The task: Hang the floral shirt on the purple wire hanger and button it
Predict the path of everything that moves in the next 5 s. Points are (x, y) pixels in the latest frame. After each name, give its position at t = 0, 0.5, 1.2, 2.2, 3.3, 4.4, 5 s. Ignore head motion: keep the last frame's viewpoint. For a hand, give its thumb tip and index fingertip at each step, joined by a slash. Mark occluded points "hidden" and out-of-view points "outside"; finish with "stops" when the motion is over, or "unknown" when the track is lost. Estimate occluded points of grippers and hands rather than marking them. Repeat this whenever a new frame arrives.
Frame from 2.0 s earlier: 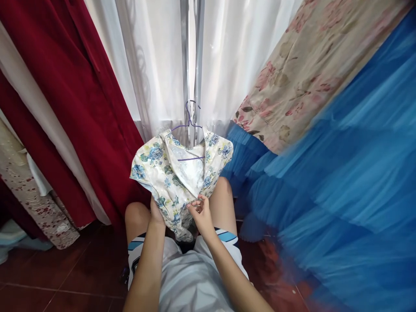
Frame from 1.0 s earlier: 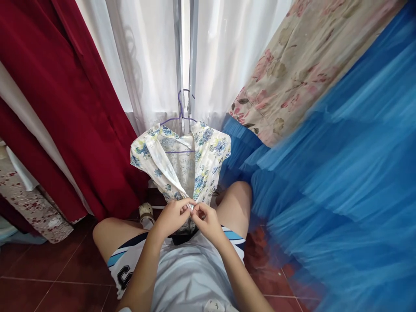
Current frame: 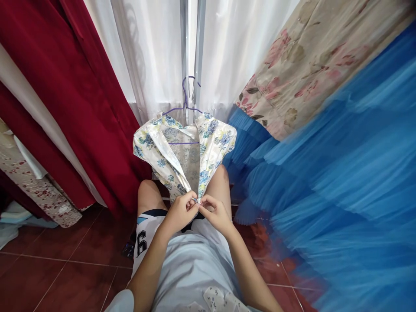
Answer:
white floral shirt: (184, 161) (185, 162) (191, 158) (187, 158) (184, 156) (183, 159) (190, 204)
left hand: (199, 205)/(198, 207) (197, 200)/(198, 201) (186, 105)/(181, 109) (188, 131)/(194, 127) (179, 111)/(183, 104) (130, 147)/(126, 146) (197, 164)/(198, 161)
right hand: (198, 206)/(199, 206) (197, 207)/(201, 211) (200, 206)/(206, 209) (192, 130)/(194, 136) (189, 130)/(189, 138) (194, 162)/(198, 168) (191, 189)/(189, 194)

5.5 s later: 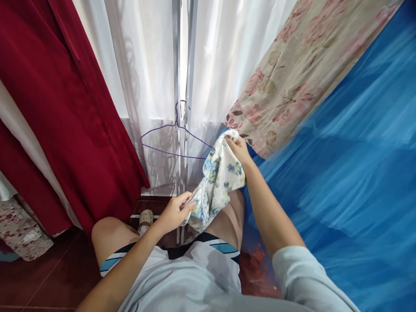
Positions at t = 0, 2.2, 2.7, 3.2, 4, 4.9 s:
white floral shirt: (216, 182) (177, 194) (129, 206) (176, 177) (177, 184) (184, 184)
purple wire hanger: (177, 138) hidden (153, 148) (189, 128) (188, 132) (188, 132)
right hand: (223, 138)/(224, 143) (184, 159)/(177, 166) (189, 185)/(191, 149) (214, 154)/(221, 135) (179, 213)/(187, 203) (184, 219)/(182, 230)

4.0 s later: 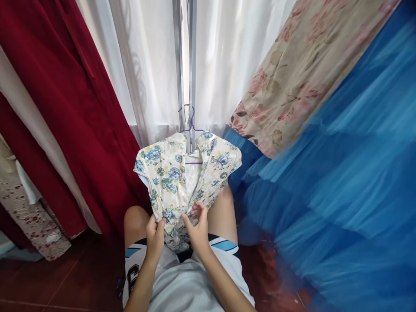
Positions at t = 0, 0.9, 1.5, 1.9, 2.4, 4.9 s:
white floral shirt: (185, 184) (191, 184) (192, 178) (189, 178) (193, 175) (206, 232)
left hand: (166, 214)/(164, 205) (154, 219)/(151, 213) (190, 225)/(192, 226) (194, 220)/(197, 221) (188, 186)/(188, 179) (196, 209)/(207, 212)
right hand: (187, 212)/(195, 202) (192, 218)/(191, 228) (194, 211)/(190, 221) (198, 149)/(194, 155) (196, 141)/(193, 150) (191, 220)/(192, 222)

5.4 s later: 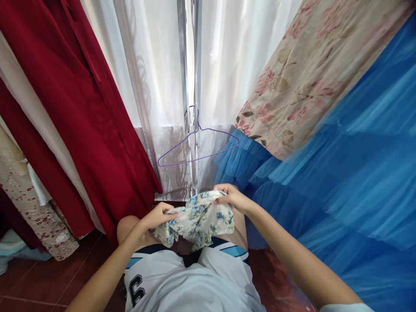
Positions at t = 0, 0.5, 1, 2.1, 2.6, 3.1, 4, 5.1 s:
white floral shirt: (195, 222) (180, 202) (172, 193) (202, 192) (202, 186) (191, 191) (210, 226) (186, 190)
purple wire hanger: (198, 141) (198, 141) (198, 141) (198, 141) (198, 141) (198, 137) (188, 163) (182, 138)
left hand: (179, 215)/(173, 220) (146, 207)/(153, 208) (127, 169)/(137, 167) (177, 148)/(177, 147) (155, 150)/(156, 151) (148, 154)/(152, 155) unknown
right hand: (215, 203)/(217, 200) (206, 164)/(202, 155) (205, 174)/(201, 174) (253, 157)/(255, 136) unknown

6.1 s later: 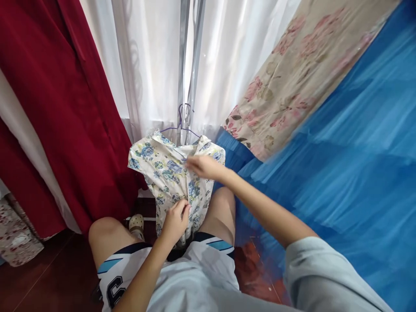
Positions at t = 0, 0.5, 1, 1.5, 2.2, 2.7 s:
white floral shirt: (179, 180) (178, 179) (176, 174) (181, 188) (209, 214) (186, 190)
left hand: (189, 208)/(191, 212) (185, 186)/(188, 181) (164, 121)/(165, 127) (152, 166)/(154, 170) (197, 209)/(198, 209) (149, 187)/(153, 180)
right hand: (187, 168)/(190, 173) (188, 140)/(189, 146) (183, 152)/(186, 157) (197, 182)/(199, 186) (215, 168)/(212, 168) (200, 141)/(200, 145)

